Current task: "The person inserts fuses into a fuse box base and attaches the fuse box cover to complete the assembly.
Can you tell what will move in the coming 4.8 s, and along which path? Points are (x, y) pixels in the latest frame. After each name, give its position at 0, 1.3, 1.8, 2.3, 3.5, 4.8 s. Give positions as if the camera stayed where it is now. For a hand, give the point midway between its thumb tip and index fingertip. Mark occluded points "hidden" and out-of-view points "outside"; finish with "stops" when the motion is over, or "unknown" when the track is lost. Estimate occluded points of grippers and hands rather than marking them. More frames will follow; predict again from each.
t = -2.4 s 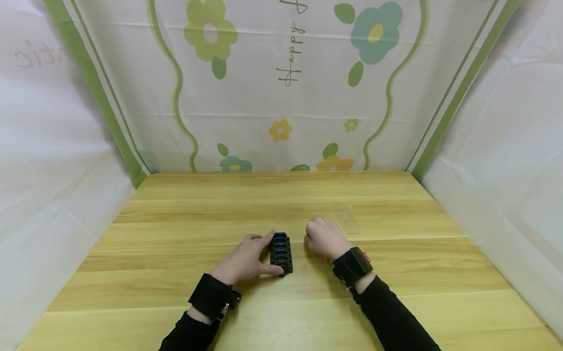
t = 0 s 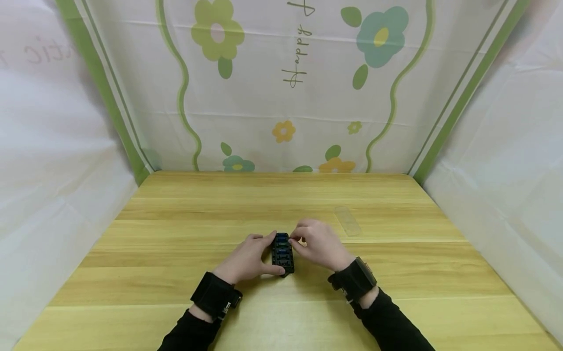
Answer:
small blue blade fuse: (291, 239) (283, 253) (283, 254) (282, 255) (282, 254) hidden
right hand: (290, 244) (283, 257) (283, 258) (282, 259) (284, 259) (274, 264)

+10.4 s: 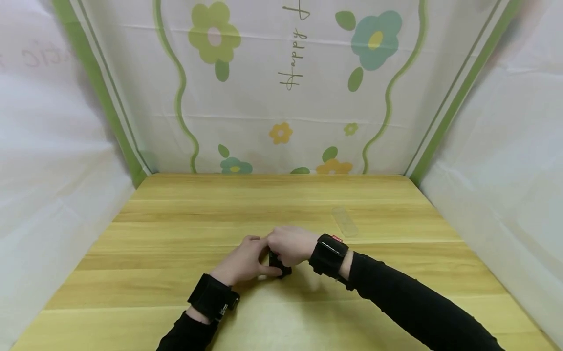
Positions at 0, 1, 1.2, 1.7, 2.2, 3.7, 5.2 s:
right hand: (278, 259) (280, 262) (281, 262) (289, 252) (310, 241) (330, 258) (335, 263)

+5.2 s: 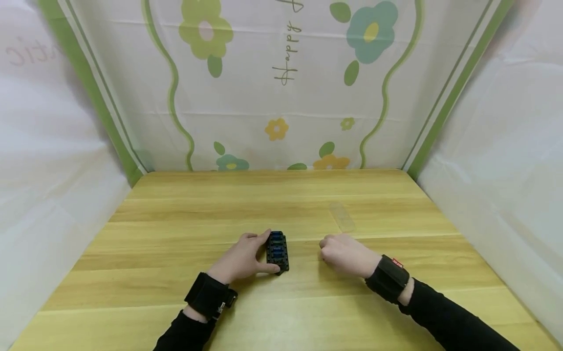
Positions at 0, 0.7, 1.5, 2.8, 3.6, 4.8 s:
small amber blade fuse: hidden hidden hidden hidden (311, 238) (280, 245)
right hand: (332, 260) (330, 262) (327, 259) (322, 249) (314, 240) (281, 249)

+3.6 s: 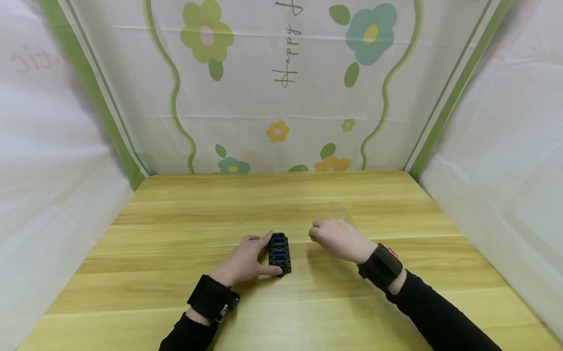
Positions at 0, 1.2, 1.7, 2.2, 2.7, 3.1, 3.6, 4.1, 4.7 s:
small amber blade fuse: (312, 239) (282, 247) (277, 255) (276, 259) stops
right hand: (315, 242) (283, 250) (279, 257) (277, 263) stops

